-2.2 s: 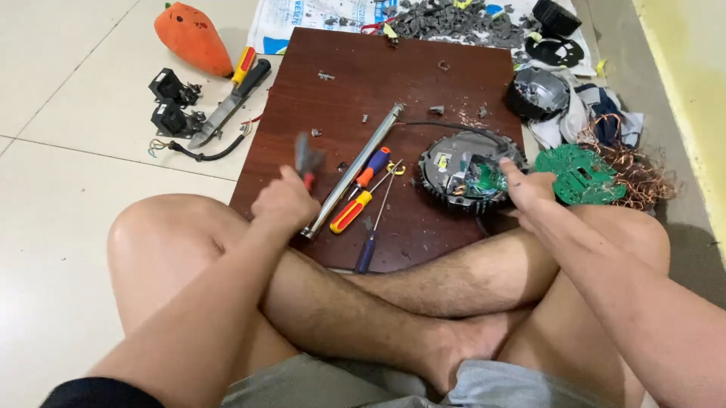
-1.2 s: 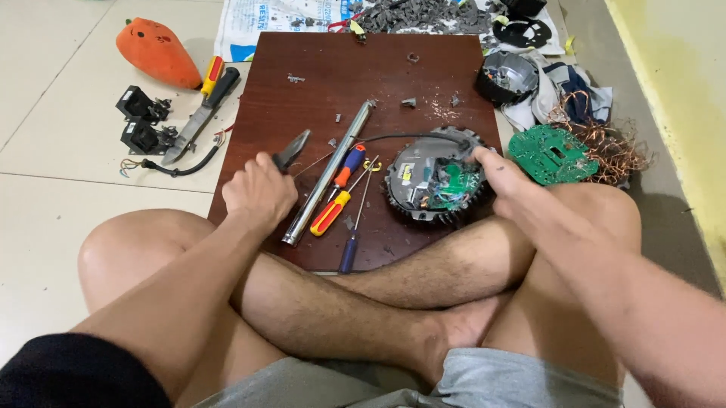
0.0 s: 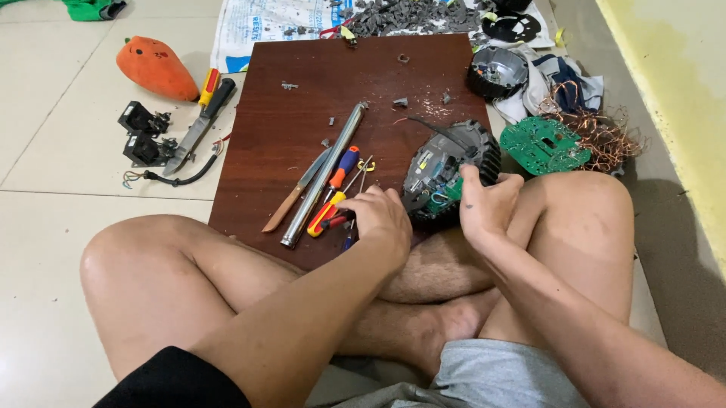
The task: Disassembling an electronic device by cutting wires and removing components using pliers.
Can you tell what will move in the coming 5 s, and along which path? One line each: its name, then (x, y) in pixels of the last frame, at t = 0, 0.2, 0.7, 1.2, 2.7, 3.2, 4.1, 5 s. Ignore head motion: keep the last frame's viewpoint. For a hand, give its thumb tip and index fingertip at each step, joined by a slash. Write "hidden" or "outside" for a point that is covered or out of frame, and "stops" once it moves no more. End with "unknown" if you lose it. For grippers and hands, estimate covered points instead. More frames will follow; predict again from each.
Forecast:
red and black pliers: (340, 219) (343, 217) (387, 231) (319, 211) (349, 255) (316, 208) (378, 244) (299, 186)
round motor housing with circuit board and cable: (451, 175) (452, 172) (449, 171) (436, 177) (430, 171) (426, 174) (408, 178) (406, 182)
left hand: (390, 206)/(376, 202) (394, 201)/(382, 199) (407, 218)/(409, 216) (356, 210)/(354, 199) (372, 229)/(366, 226) (357, 202)/(352, 197) (406, 236)/(394, 245) (338, 203)/(337, 191)
right hand: (466, 167)/(499, 177) (450, 177)/(488, 175) (462, 178)/(491, 181) (457, 176)/(479, 181) (461, 178)/(480, 178) (446, 188)/(472, 184) (431, 201)/(458, 180) (443, 180)/(461, 175)

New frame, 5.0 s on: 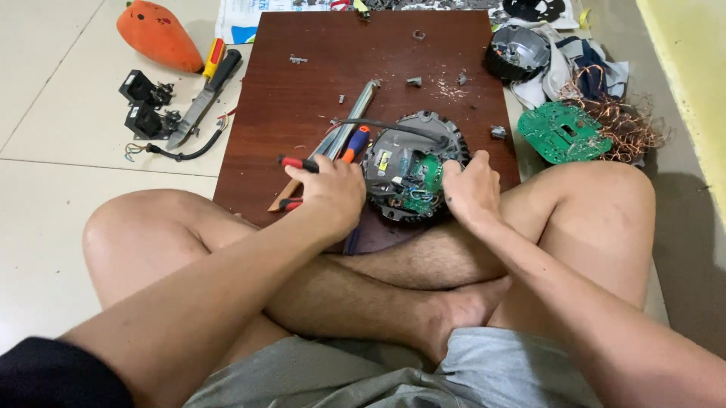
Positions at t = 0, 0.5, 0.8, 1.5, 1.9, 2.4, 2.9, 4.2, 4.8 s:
red and black pliers: (306, 169) (308, 209) (362, 227) (381, 223) (335, 232) (368, 186) (338, 168) (391, 212) (391, 211)
left hand: (345, 187)/(345, 175) (374, 238)/(368, 241) (390, 219)/(380, 229) (397, 198)/(402, 214) (359, 221)/(355, 219) (347, 191)/(347, 184) (372, 207)/(352, 205) (383, 241)/(368, 246) (376, 213)/(367, 216)
right hand: (454, 167)/(472, 162) (454, 172)/(470, 165) (455, 170)/(472, 165) (451, 170)/(469, 150) (431, 194)/(401, 156) (425, 175)/(429, 170) (422, 185)/(423, 183) (457, 141)/(472, 170) (454, 145)/(469, 167)

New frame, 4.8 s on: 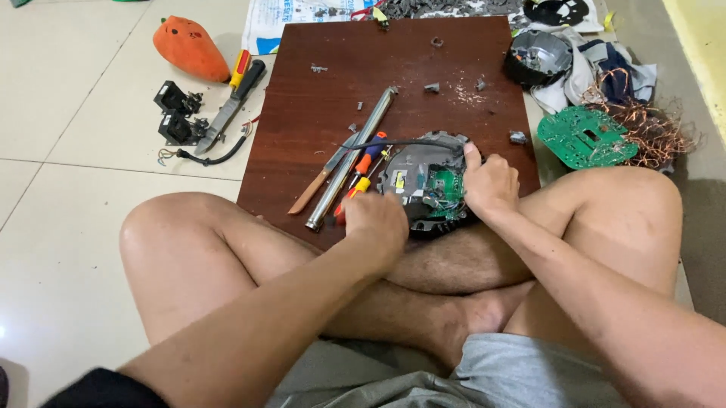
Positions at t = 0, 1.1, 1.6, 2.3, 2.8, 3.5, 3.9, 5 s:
red and black pliers: (406, 212) (406, 211) (398, 209) (397, 213) (345, 179) (364, 184) (378, 197) (423, 237)
round motor housing with circuit board and cable: (431, 182) (429, 182) (438, 165) (436, 166) (438, 165) (439, 170) (431, 184) (415, 181)
left hand: (391, 213)/(382, 216) (387, 212)/(384, 212) (392, 222)/(382, 222) (382, 221)/(375, 211) (385, 181)/(382, 178) (407, 193)/(397, 187) (406, 236)/(400, 234) (443, 235)/(431, 236)
right hand: (469, 145)/(485, 168) (468, 147)/(484, 164) (487, 138)/(496, 156) (450, 171)/(462, 175) (451, 172)/(458, 175) (449, 178)/(461, 180) (449, 147)/(480, 172) (451, 149)/(465, 166)

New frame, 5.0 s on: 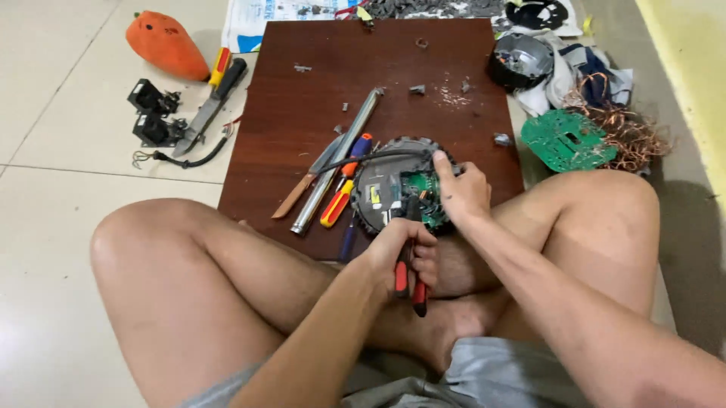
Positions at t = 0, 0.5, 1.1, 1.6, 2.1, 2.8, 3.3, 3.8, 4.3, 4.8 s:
red and black pliers: (410, 247) (355, 252) (303, 213) (274, 171) (280, 170) (272, 178) (272, 178) (269, 182) (378, 194) (338, 175)
round motor housing with circuit board and cable: (403, 187) (413, 181) (407, 181) (442, 152) (481, 138) stops
small copper coil component: hidden hidden (392, 177) (394, 184) (430, 180) (429, 187) (430, 186) (435, 188) (436, 182) (431, 188)
silver metal tube: (337, 160) (337, 160) (337, 160) (337, 160) (337, 160) (332, 153) (304, 157) stops
wooden-handled knife: (309, 177) (309, 177) (309, 177) (309, 177) (309, 177) (307, 173) (291, 172) (286, 186) stops
blue and orange screwdriver: (356, 155) (356, 155) (356, 155) (356, 155) (356, 155) (356, 155) (356, 155) (356, 155) (356, 155) (334, 150)
yellow and red screwdriver: (337, 203) (337, 203) (337, 203) (337, 203) (337, 203) (337, 203) (337, 203) (337, 203) (343, 188) (328, 194)
thin dark blue screwdriver: (347, 241) (347, 241) (347, 241) (347, 241) (347, 241) (347, 241) (347, 241) (347, 241) (347, 241) (314, 243)
left hand: (430, 243)/(418, 244) (381, 227)/(380, 228) (319, 189)/(321, 193) (285, 180)/(266, 179) (302, 179)/(270, 167) (308, 200)/(296, 195) (292, 172)/(271, 181) (272, 201)/(258, 200) (366, 213)/(374, 217) (336, 193)/(339, 189)
right hand: (438, 156)/(452, 172) (431, 186)/(435, 168) (388, 190)/(394, 183) (396, 195)/(398, 181) (427, 190)/(438, 179) (428, 195)/(435, 184) stops

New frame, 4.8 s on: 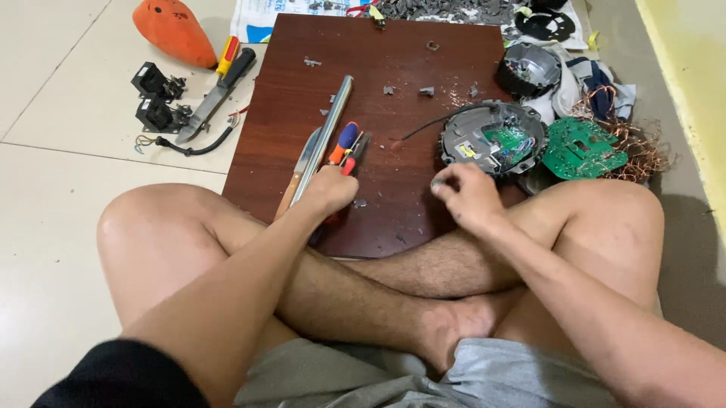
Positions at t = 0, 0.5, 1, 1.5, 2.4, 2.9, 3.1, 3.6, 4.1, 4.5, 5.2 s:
red and black pliers: (347, 168) (398, 186) (395, 193) (388, 194) (384, 203) (385, 209) (386, 209) (404, 159) (401, 178) (405, 180) (419, 205)
small copper coil component: (438, 187) (440, 172) (441, 171) (436, 180) (421, 200) (416, 203) (414, 203) (410, 120) (400, 146) (408, 155) (430, 183)
yellow and red screwdriver: (341, 186) (324, 193) stops
thin dark blue screwdriver: (319, 235) (347, 222) stops
left hand: (343, 185)/(345, 182) (380, 212)/(384, 183) (372, 220)/(376, 195) (363, 211)/(373, 181) (366, 227)/(377, 180) (368, 232)/(373, 187) (370, 230)/(371, 193) (408, 189)/(394, 177) (412, 212)/(398, 201) (404, 220)/(397, 212) (421, 249)/(413, 240)
right hand: (437, 189)/(439, 182) (447, 178)/(446, 169) (447, 179)/(445, 168) (447, 180)/(442, 178) (424, 192)/(428, 189) (418, 196)/(426, 195) (417, 195)/(424, 196) (384, 250)/(376, 218) (373, 257)/(366, 220) (364, 253)/(366, 240) (360, 261)/(366, 244)

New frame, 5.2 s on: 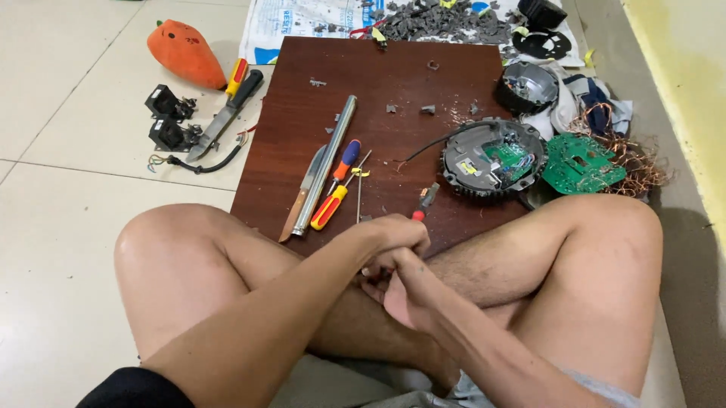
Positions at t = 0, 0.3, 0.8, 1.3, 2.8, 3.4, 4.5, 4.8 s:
red and black pliers: (419, 214) (424, 222) (424, 226) (401, 221) (330, 197) stops
small copper coil component: (429, 193) (431, 201) (438, 214) (427, 196) (405, 223) (404, 227) (396, 227) (396, 222)
left hand: (422, 258)/(414, 249) (424, 248)/(410, 251) (411, 250)/(405, 255) (395, 247)/(394, 255) (402, 231)/(399, 219) (407, 239)/(401, 222) (395, 230)/(394, 214) (393, 226)/(391, 214)
right hand: (362, 270)/(368, 254) (386, 271)/(389, 270) (376, 262)/(364, 259) (430, 196)/(429, 194) (409, 227)/(405, 226) (410, 225)/(405, 228) (413, 198)/(408, 207) (403, 195)/(400, 193)

